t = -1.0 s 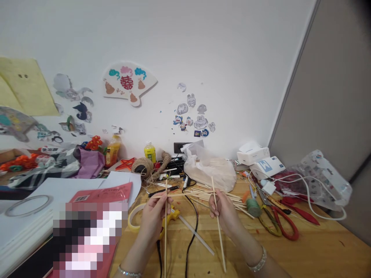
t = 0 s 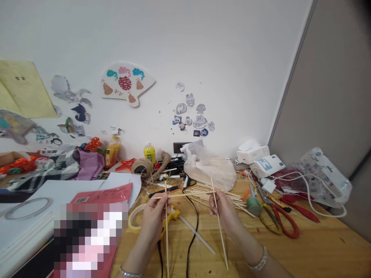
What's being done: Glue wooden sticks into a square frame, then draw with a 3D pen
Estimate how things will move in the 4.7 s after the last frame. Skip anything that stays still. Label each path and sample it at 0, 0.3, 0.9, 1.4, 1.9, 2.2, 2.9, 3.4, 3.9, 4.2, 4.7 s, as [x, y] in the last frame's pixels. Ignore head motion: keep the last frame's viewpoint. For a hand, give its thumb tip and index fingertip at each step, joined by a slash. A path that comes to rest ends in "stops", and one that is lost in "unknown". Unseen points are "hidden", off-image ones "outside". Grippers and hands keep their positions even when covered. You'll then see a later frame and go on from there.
wooden stick: [219, 223] [220, 223] [219, 222] [219, 224] [220, 224] [220, 224] [219, 224] [219, 223] [219, 224] [220, 222] [219, 214]
right hand: [215, 189]/[213, 202] [217, 188]/[212, 197] [217, 188]/[214, 200] [217, 188]/[213, 197] [217, 188]/[214, 199] [216, 189]/[214, 200] [217, 188]/[214, 199] [216, 188]/[215, 202] [216, 189]/[215, 202] [217, 188]/[214, 199] [221, 189]/[211, 192]

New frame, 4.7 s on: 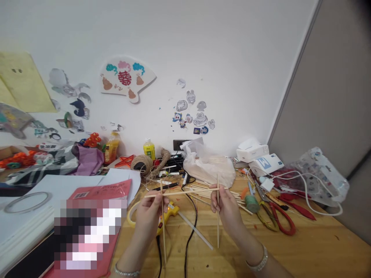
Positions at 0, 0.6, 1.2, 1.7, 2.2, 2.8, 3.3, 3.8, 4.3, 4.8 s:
wooden stick: [163, 222] [163, 214] [163, 215] [163, 215] [163, 224] [169, 232] [170, 232] [168, 232] [164, 222] [168, 218]
wooden stick: [218, 211] [219, 206] [219, 207] [219, 207] [222, 211] [219, 221] [219, 220] [218, 219] [221, 209] [220, 209]
left hand: [162, 194]/[161, 196] [161, 199]/[161, 197] [161, 197]/[162, 197] [161, 199]/[162, 198] [163, 195]/[164, 201] [171, 191]/[173, 198] [170, 191]/[171, 198] [169, 191]/[169, 197] [162, 194]/[162, 197] [162, 197]/[163, 200]
right hand: [220, 187]/[211, 189] [225, 190]/[213, 192] [225, 190]/[213, 192] [226, 191]/[213, 192] [223, 185]/[214, 189] [217, 185]/[215, 195] [216, 185]/[213, 194] [216, 185]/[214, 198] [224, 188]/[212, 189] [226, 189]/[214, 191]

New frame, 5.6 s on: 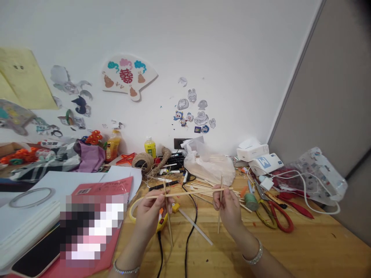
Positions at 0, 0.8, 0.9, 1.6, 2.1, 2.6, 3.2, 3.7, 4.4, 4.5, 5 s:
wooden stick: [168, 214] [168, 213] [168, 213] [161, 219] [150, 217] [137, 211] [139, 212] [150, 212] [175, 216] [176, 216] hidden
wooden stick: [186, 193] [187, 194] [187, 195] [173, 179] [153, 172] [135, 172] [137, 171] [161, 176] [186, 201] [188, 203] hidden
wooden stick: [220, 205] [220, 205] [220, 206] [213, 195] hidden hidden hidden hidden hidden hidden hidden
yellow hot glue gun: [170, 211] [170, 211] [170, 211] [170, 211] [170, 211] [165, 207] [190, 192] [225, 184] [209, 186] [211, 186] [212, 196]
left hand: [164, 195]/[165, 196] [164, 198]/[167, 196] [164, 198]/[167, 196] [158, 184]/[159, 189] [137, 182]/[140, 185] [119, 183]/[122, 185] [122, 183]/[125, 184] [144, 183]/[146, 186] [178, 193]/[176, 200] [181, 197]/[180, 200] unknown
right hand: [226, 187]/[213, 190] [227, 188]/[214, 191] [227, 188]/[214, 191] [209, 189]/[204, 190] [204, 205]/[195, 194] [157, 218]/[158, 216] [187, 199]/[190, 184] [214, 192]/[219, 189] [200, 195]/[200, 192] [204, 193]/[203, 194] [201, 196]/[203, 200]

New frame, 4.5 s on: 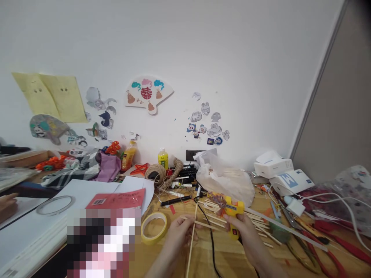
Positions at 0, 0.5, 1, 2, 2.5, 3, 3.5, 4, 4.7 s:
wooden stick: [192, 239] hidden hidden [164, 214] [154, 216] [141, 219] [157, 206] [162, 210] [169, 217]
wooden stick: [204, 225] hidden hidden [192, 222] [178, 222] [161, 222] [178, 221] [191, 220] [188, 227]
yellow hot glue gun: [232, 207] [234, 219] [236, 215] [234, 209] [215, 223] [211, 225] [211, 225] [219, 222] [201, 238]
right hand: [223, 214]/[221, 215] [220, 218]/[221, 222] [222, 214]/[221, 222] [227, 212]/[224, 202] [219, 234]/[215, 211] [217, 235]/[210, 214] [218, 236]/[209, 213] [224, 230]/[217, 210] [212, 251]/[197, 228]

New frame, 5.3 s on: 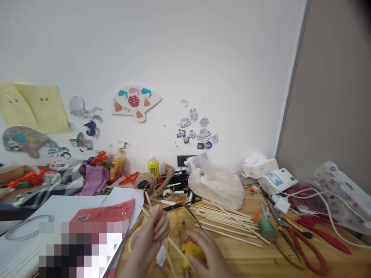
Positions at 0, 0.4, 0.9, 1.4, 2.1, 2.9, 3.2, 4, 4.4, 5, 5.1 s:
wooden stick: [159, 232] [176, 232] [170, 231] [177, 235] [167, 236] [162, 237] [161, 238] [166, 243] stops
wooden stick: [172, 243] [178, 231] [189, 216] [190, 220] [187, 212] [176, 204] [177, 207] [191, 223] [192, 219] [193, 216] [193, 216]
left hand: [161, 205]/[157, 223] [179, 210]/[184, 210] [178, 209]/[180, 208] [187, 213]/[186, 225] [175, 206]/[177, 208] [161, 203]/[164, 203] [161, 204]/[163, 207] [175, 208]/[179, 213] [178, 209]/[180, 219] [179, 209]/[181, 214] [178, 209]/[180, 214]
right hand: [191, 257]/[185, 235] [187, 259]/[177, 248] [202, 234]/[196, 228] [211, 227]/[200, 223] [217, 218]/[215, 209] [206, 245]/[200, 245] [204, 246]/[198, 244] [207, 226]/[204, 228] [212, 219]/[210, 224] [215, 217]/[212, 221] [216, 217]/[213, 219]

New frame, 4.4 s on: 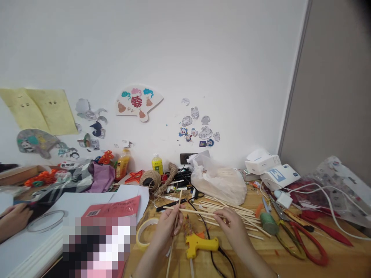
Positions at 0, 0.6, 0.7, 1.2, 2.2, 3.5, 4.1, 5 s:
wooden stick: [173, 234] [173, 235] [173, 235] [171, 233] [170, 235] [171, 236] [167, 234] [154, 231]
wooden stick: [195, 212] [196, 210] [196, 210] [193, 204] [193, 204] [192, 204] [183, 201] [164, 195]
left hand: [181, 204]/[183, 212] [182, 204]/[184, 208] [182, 204]/[184, 208] [175, 202]/[178, 204] [176, 201]/[175, 216] [175, 201]/[175, 215] [168, 199]/[169, 212] [150, 197]/[152, 209]
right hand: [215, 213]/[213, 217] [217, 211]/[215, 215] [218, 211]/[215, 212] [224, 205]/[221, 205] [225, 204]/[224, 204] [225, 204]/[223, 204] [206, 256]/[197, 233] unknown

